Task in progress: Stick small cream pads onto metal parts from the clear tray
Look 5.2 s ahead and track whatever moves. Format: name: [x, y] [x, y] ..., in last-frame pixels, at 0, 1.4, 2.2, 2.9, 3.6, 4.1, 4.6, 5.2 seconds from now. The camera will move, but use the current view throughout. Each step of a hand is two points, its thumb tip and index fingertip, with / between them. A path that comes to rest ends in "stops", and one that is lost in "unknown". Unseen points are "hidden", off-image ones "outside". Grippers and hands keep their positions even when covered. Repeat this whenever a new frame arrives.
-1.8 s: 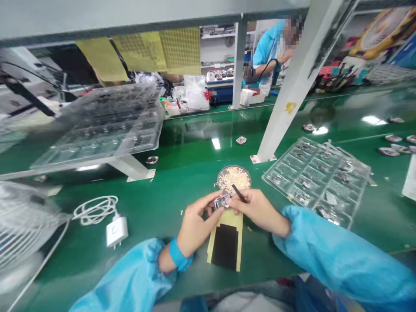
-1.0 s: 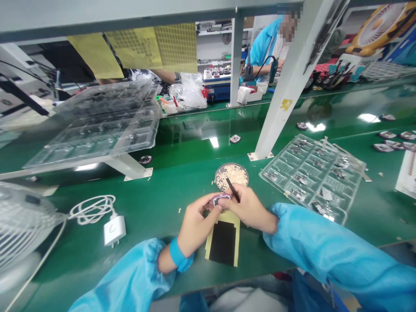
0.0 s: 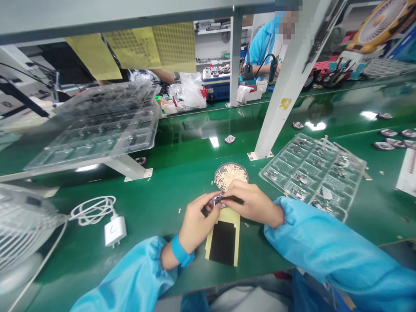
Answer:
black tweezers: [232, 199] [252, 167] [237, 198] [241, 195] [239, 202] [240, 198] [239, 199] [239, 195]
small purple and white casing: [218, 200] [183, 152] stops
small purple and white casing: [229, 139] [236, 139] [223, 221] [223, 220] [220, 219] stops
left hand: [219, 203]/[222, 193] [228, 145]/[220, 143] [226, 216]/[228, 213] [224, 216]/[227, 212] [222, 217]/[228, 212] [218, 219]/[228, 208] [220, 213]/[229, 208] [221, 210]/[226, 204]
right hand: [226, 202]/[220, 198] [249, 168]/[249, 179] [230, 206]/[230, 206] [232, 203]/[233, 202] [231, 212]/[228, 209] [233, 209]/[230, 205] [231, 210]/[230, 206] [232, 200]/[234, 200]

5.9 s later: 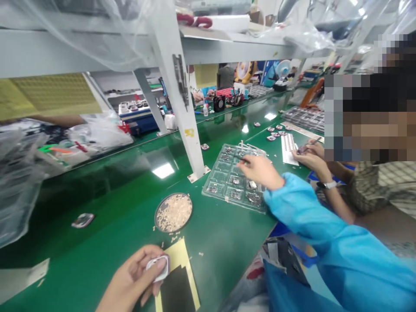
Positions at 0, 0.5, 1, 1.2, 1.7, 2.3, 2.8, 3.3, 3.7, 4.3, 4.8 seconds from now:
black tweezers: [245, 161] [259, 158] [259, 156] [240, 165] [176, 230] [173, 229] [174, 227] [175, 225] [175, 223] [171, 223] [176, 235]
small purple and white casing: [158, 267] [160, 268] [164, 263] [169, 255] [170, 244] [175, 238] [177, 237] [176, 239] [179, 237] [176, 234] [176, 242]
small metal circuit part: hidden hidden [256, 161] [234, 170] [176, 243] [176, 238] [178, 238] [176, 240] [179, 238] [176, 235] [177, 242]
left hand: [167, 257]/[164, 261] [168, 252]/[167, 263] [168, 252]/[169, 252] [173, 258]/[172, 241] [139, 248]/[157, 237] [161, 256]/[159, 234] [164, 251]/[160, 233] [163, 253]/[162, 234] [166, 249]/[166, 236] [163, 246]/[163, 236] [167, 249]/[169, 240]
right hand: [238, 166]/[243, 167] [254, 165]/[258, 163] [253, 161]/[259, 161] [230, 171]/[232, 173] [160, 249]/[174, 246] [162, 244]/[174, 247] [161, 242]/[176, 246] [163, 247]/[169, 234] [155, 250]/[170, 242] [154, 250]/[169, 240] [169, 246]/[171, 242]

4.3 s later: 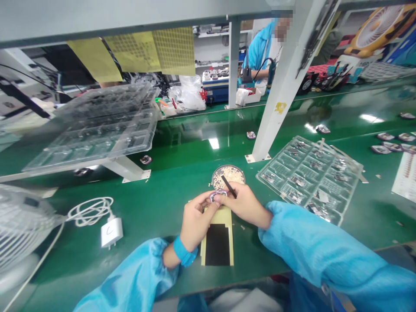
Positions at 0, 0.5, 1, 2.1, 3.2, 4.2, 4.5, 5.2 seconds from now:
black tweezers: [229, 186] [231, 198] [229, 198] [252, 174] [233, 202] [239, 201] [239, 200] [236, 199]
small purple and white casing: [218, 196] [217, 202] [216, 203] [179, 156] stops
small purple and white casing: [251, 134] [251, 134] [251, 134] [251, 134] [214, 219] stops
small metal circuit part: [218, 197] [218, 203] [216, 203] [179, 156] stops
left hand: [221, 200]/[219, 193] [220, 204]/[222, 199] [219, 204]/[222, 198] [244, 145]/[240, 133] [221, 213]/[220, 210] [221, 213]/[220, 209] [221, 212]/[221, 209] [219, 207]/[219, 203]
right hand: [214, 199]/[223, 199] [224, 203]/[225, 201] [225, 203]/[225, 201] [246, 177]/[254, 180] [227, 212]/[228, 208] stops

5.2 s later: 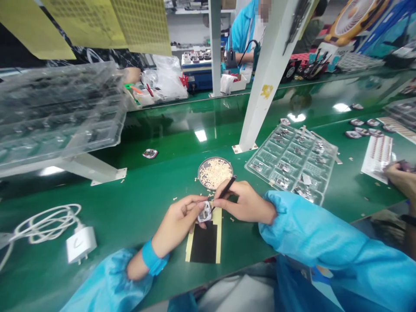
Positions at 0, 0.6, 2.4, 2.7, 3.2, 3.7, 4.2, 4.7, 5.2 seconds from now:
black tweezers: [224, 192] [224, 192] [313, 140] [224, 166] [218, 190] [217, 188] [216, 187] [218, 185] [215, 187]
small purple and white casing: [204, 211] [203, 211] [199, 212] [197, 201] [192, 200] [197, 200] stops
small metal circuit part: hidden hidden [298, 148] [206, 174] [200, 203] stops
left hand: [206, 203]/[206, 198] [206, 202]/[206, 198] [204, 206]/[198, 201] [191, 195]/[197, 189] [193, 202]/[196, 189] [202, 208]/[197, 188] stops
right hand: [215, 208]/[216, 200] [215, 204]/[216, 198] [297, 152]/[297, 144] [211, 182]/[213, 177] [206, 202]/[213, 203] [204, 199]/[208, 203] [204, 198]/[212, 207] [203, 198]/[211, 199] [199, 204]/[203, 191]

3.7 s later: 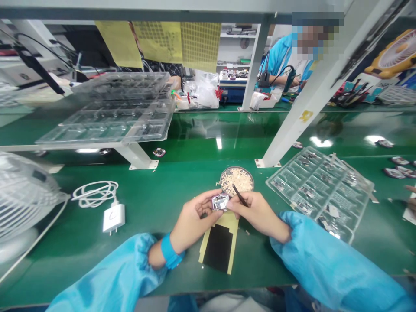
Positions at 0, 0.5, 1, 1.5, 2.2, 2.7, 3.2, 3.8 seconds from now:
left hand: [225, 212]/[220, 192] [223, 210]/[221, 193] [223, 208]/[219, 192] [226, 209]/[222, 193] [226, 211]/[222, 195] [226, 211]/[221, 195] [224, 209]/[223, 198] [228, 203]/[227, 197]
right hand: [227, 203]/[229, 209] [227, 203]/[233, 214] [226, 203]/[232, 205] [225, 207]/[227, 196] [225, 207]/[226, 195] [225, 208]/[226, 196] [220, 207]/[224, 205] [221, 201]/[228, 203]

